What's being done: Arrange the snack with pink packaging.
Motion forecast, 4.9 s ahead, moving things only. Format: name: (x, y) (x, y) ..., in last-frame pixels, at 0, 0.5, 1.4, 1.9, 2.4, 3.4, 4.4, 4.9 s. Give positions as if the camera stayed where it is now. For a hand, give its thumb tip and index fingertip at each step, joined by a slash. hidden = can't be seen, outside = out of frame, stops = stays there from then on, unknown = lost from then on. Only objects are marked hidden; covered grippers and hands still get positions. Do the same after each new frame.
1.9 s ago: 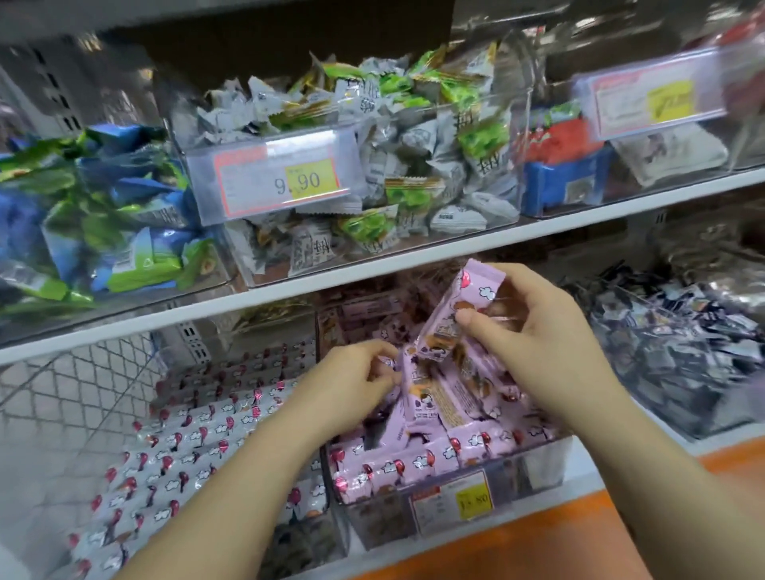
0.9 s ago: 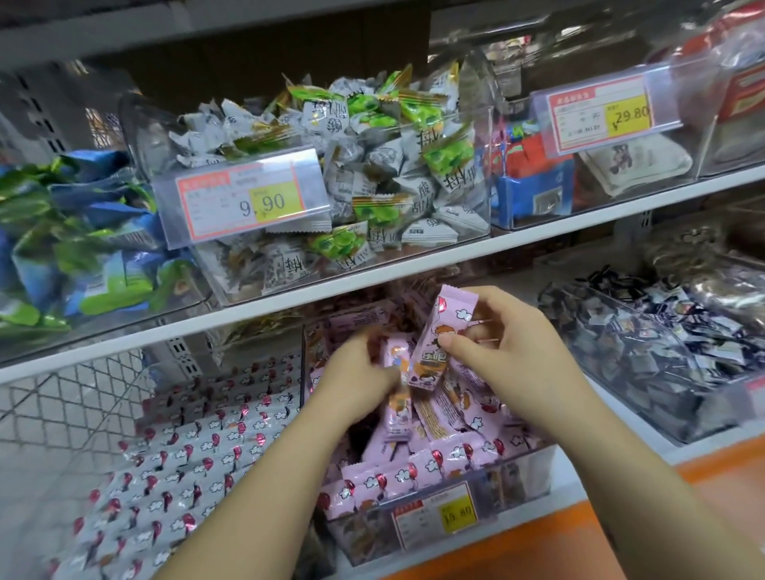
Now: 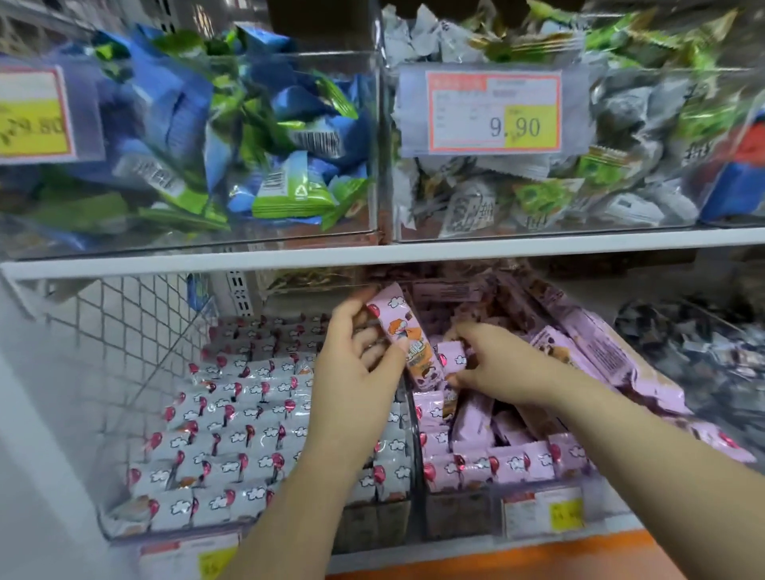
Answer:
pink snack packet: (406, 337) (411, 339) (457, 367) (452, 382) (450, 403) (469, 417) hidden hidden
pink snack packet: hidden hidden hidden (498, 386) (575, 365) (592, 376) (646, 387) (642, 384)
left hand: (407, 340)/(394, 298) (409, 343)/(396, 293) (457, 363)/(465, 322) (449, 373)/(457, 347) (451, 395)/(451, 369) (491, 388)/(500, 386) (506, 429)/(505, 408) (511, 413)/(530, 391)
right hand: (444, 377)/(439, 345) (445, 375)/(455, 352) (492, 413)/(461, 403) (478, 342)/(486, 367) (559, 367)/(573, 374) (574, 344)/(588, 308) (630, 361)/(648, 334) (625, 363)/(645, 332)

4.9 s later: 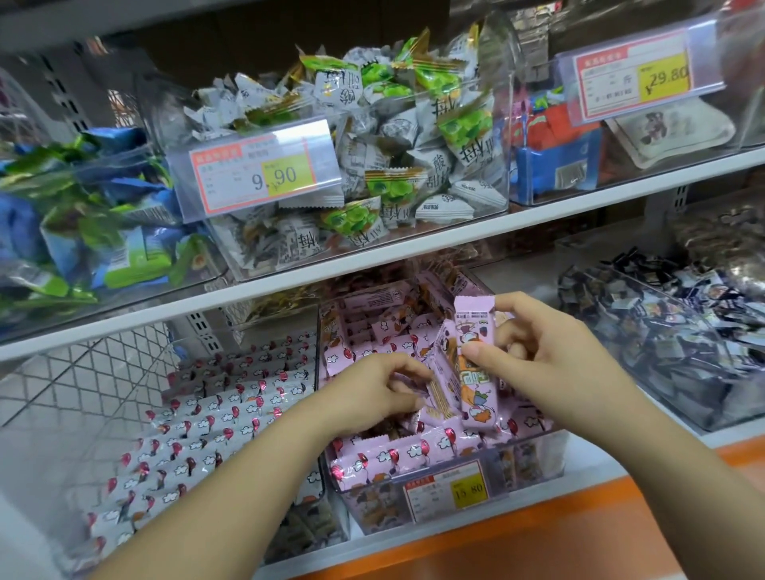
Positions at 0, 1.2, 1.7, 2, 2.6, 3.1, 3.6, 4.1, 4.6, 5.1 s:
pink snack packet: (477, 362) (381, 377) (373, 399) (354, 384) (300, 379) (294, 395) (248, 427) (217, 422) stops
pink snack packet: hidden hidden hidden hidden hidden (366, 349) (281, 398) (300, 396) (310, 378) (309, 381)
left hand: (421, 404)/(436, 381) (346, 383)/(358, 372) (340, 381)/(351, 376) (353, 376)/(353, 337) (293, 338)/(295, 332) (287, 358)/(300, 348) (253, 378)/(232, 352) (288, 377)/(309, 361) (292, 360)/(320, 350) (291, 363)/(320, 354)
right hand: (461, 346)/(475, 315) (383, 376)/(380, 346) (359, 409)/(370, 383) (346, 384)/(345, 362) (377, 411)/(395, 423) (378, 347)/(369, 343) (286, 393)/(282, 379) (359, 411)/(350, 395) unknown

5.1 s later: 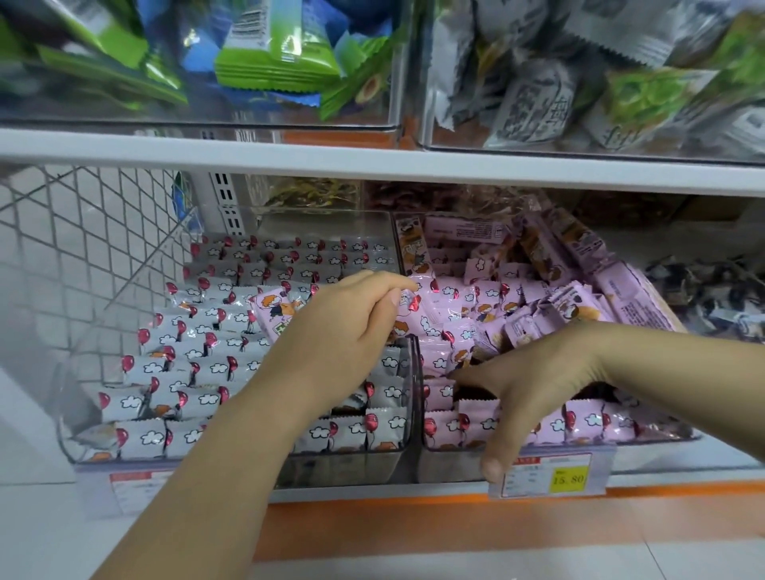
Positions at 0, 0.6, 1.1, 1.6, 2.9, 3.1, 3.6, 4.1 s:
pink snack packet: (409, 311) (414, 313) (413, 314) (411, 313) (494, 265) (529, 278) (466, 354) (461, 335)
pink snack packet: hidden hidden (507, 374) (530, 338) (562, 313) (569, 312) (517, 357) (480, 370)
left hand: (397, 283)/(425, 280) (395, 287)/(423, 280) (393, 289)/(418, 280) (392, 290)/(415, 279) (506, 275)/(518, 241) (550, 285)/(569, 243) (489, 339)/(489, 305) (458, 331)/(486, 302)
right hand: (490, 455)/(445, 399) (489, 401)/(470, 398) (511, 379)/(485, 363) (504, 341)/(526, 336) (541, 333)/(561, 320) (547, 326)/(559, 296) (508, 364)/(542, 355) (481, 381)/(502, 382)

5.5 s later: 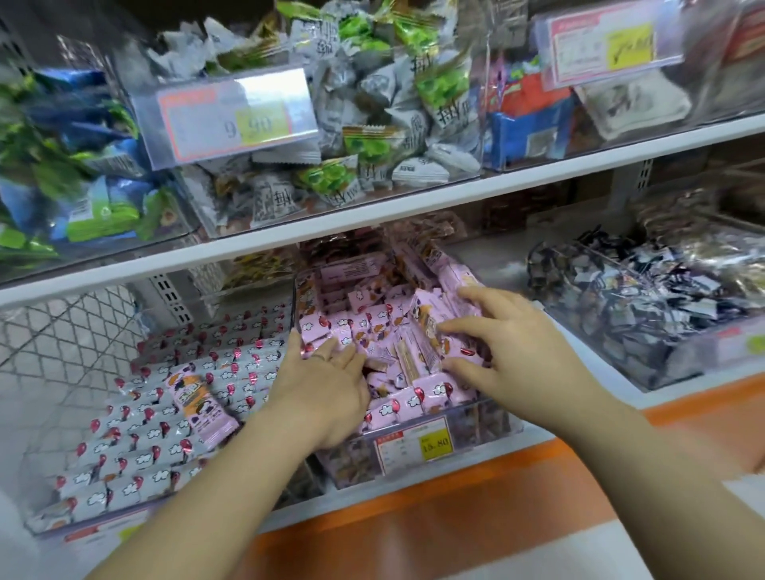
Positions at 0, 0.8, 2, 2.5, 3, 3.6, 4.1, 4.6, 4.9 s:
pink snack packet: (201, 408) (201, 408) (201, 408) (201, 408) (208, 411) (217, 415) (241, 362) (366, 315) (360, 335)
pink snack packet: (440, 329) (446, 336) (355, 290) (342, 293) (327, 296) stops
left hand: (367, 375)/(366, 343) (438, 357)/(461, 310) (374, 292)/(351, 266) (363, 320)/(359, 274) (301, 325)/(311, 298) (219, 426)/(241, 365) (253, 382)/(258, 355) (382, 330)/(335, 235) (355, 317)/(343, 266)
right hand: (444, 367)/(441, 338) (460, 343)/(461, 286) (456, 324)/(453, 288) (456, 325)/(453, 289) (385, 328)/(379, 296) (368, 373)/(359, 357) (360, 347)/(352, 329) (381, 336)/(365, 299) (381, 361)/(354, 330)

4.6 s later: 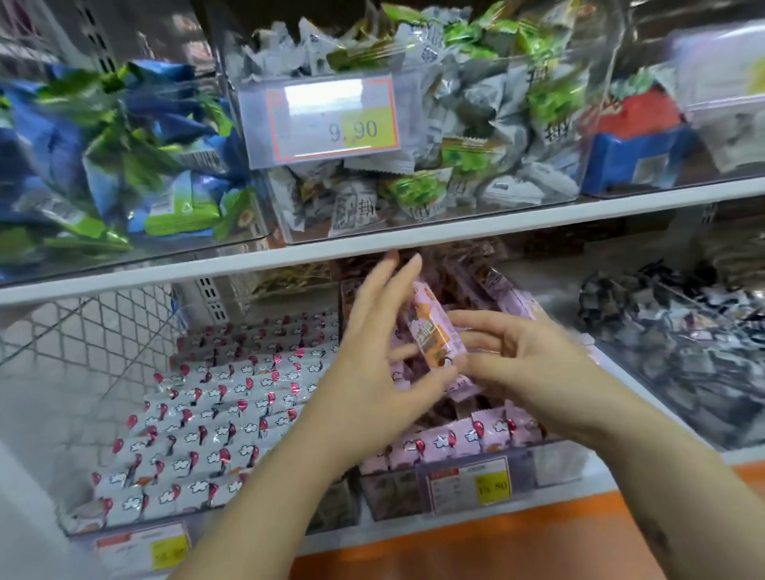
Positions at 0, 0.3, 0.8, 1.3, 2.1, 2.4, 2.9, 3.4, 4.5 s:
pink snack packet: (435, 340) (422, 358) (433, 392) hidden hidden hidden hidden hidden hidden
pink snack packet: hidden hidden hidden hidden (470, 343) (450, 346) (451, 328) (417, 389) hidden
left hand: (458, 359)/(426, 254) (419, 339)/(412, 284) (444, 408)/(443, 390) (441, 392)/(450, 381) (436, 368)/(436, 308) (424, 349)/(423, 320) (426, 348)/(418, 338) (403, 381)/(416, 370) (505, 384)/(511, 360)
right hand: (448, 363)/(433, 321) (442, 390)/(417, 353) (467, 374)/(456, 345) (493, 358)/(471, 338) (508, 322)/(502, 312) (480, 328)/(478, 313) (473, 316)/(486, 284) (417, 386)/(409, 376) (539, 376)/(528, 336)

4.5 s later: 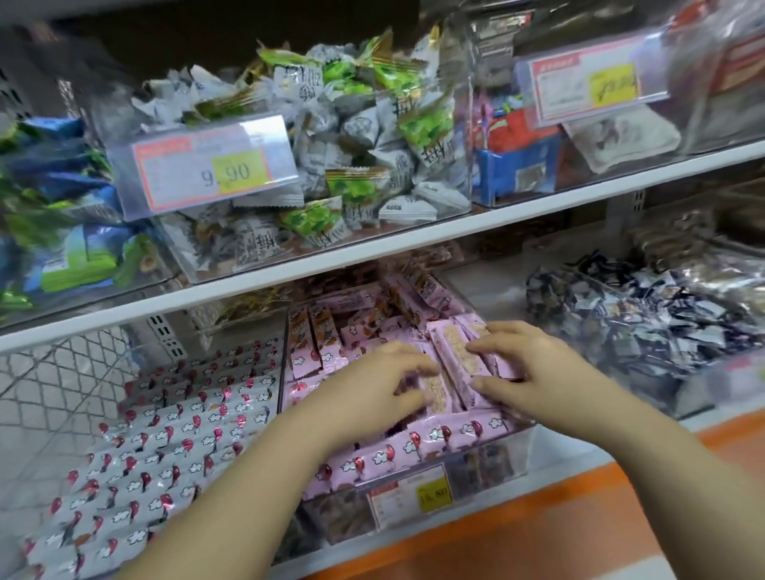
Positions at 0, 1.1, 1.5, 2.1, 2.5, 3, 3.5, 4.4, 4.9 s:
pink snack packet: (327, 338) (327, 338) (327, 338) (327, 338) (327, 338) (327, 338) (327, 338) (315, 320) (323, 338)
pink snack packet: (433, 385) (367, 336) (384, 378) (390, 397) (389, 400) (395, 415) stops
left hand: (438, 391)/(446, 366) (392, 343)/(371, 332) (397, 375)/(406, 326) (397, 374)/(406, 374) (405, 412)/(420, 396) (407, 422)/(398, 411) (393, 378)/(403, 359) (318, 319)/(305, 313) (345, 343)/(337, 314)

